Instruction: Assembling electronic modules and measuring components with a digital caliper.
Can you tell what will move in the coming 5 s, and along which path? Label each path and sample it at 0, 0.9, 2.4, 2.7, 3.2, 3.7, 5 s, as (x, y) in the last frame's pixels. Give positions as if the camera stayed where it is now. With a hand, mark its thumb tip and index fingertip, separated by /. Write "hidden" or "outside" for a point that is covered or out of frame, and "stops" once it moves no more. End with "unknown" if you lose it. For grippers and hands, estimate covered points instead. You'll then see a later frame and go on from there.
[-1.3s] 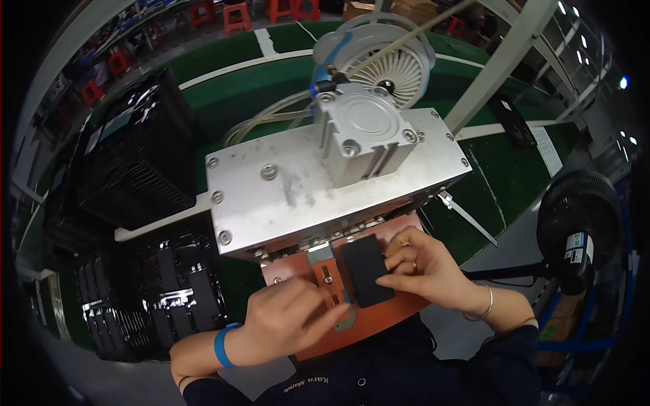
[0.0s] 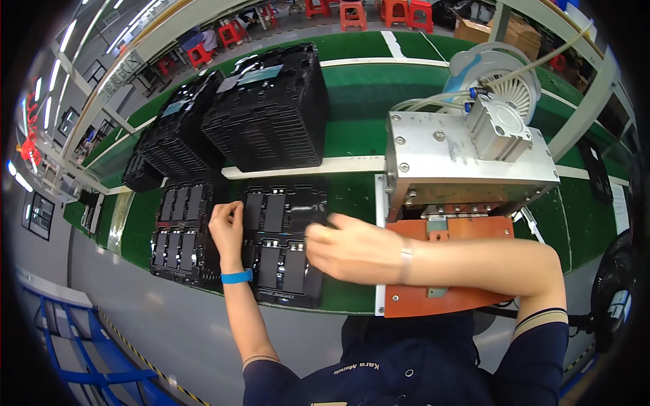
flat black battery cell: hidden (458, 279) (453, 249) (451, 260) (453, 274) (455, 254) (418, 256)
left hand: (239, 204)/(238, 201) (439, 334)/(455, 291) (433, 318)/(447, 261) (434, 320)/(444, 273) (431, 316)/(440, 279) (435, 310)/(444, 274) (427, 250)/(423, 240)
right hand: (335, 259)/(329, 250) (467, 265)/(462, 250) (457, 284)/(462, 258) (457, 286)/(464, 262) (454, 287)/(462, 268) (479, 282)/(480, 237) (537, 243)/(540, 232)

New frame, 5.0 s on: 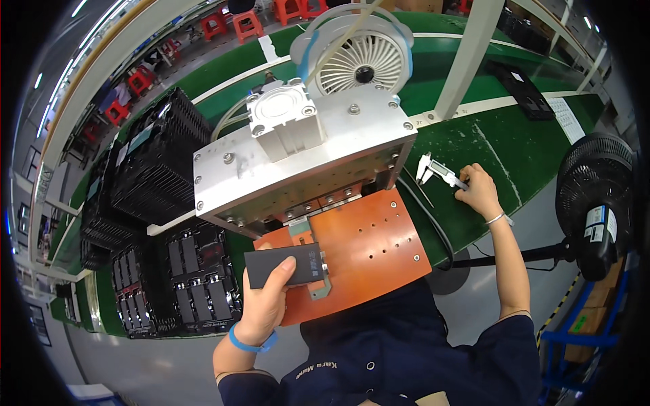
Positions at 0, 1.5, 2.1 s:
silver digital caliper: (452, 179) (385, 229) (381, 238)
left hand: (288, 258)/(289, 247) (296, 261)/(295, 260) (295, 261)/(295, 259)
right hand: (465, 192)/(465, 180) (381, 248)/(387, 208) (381, 255)/(384, 217)

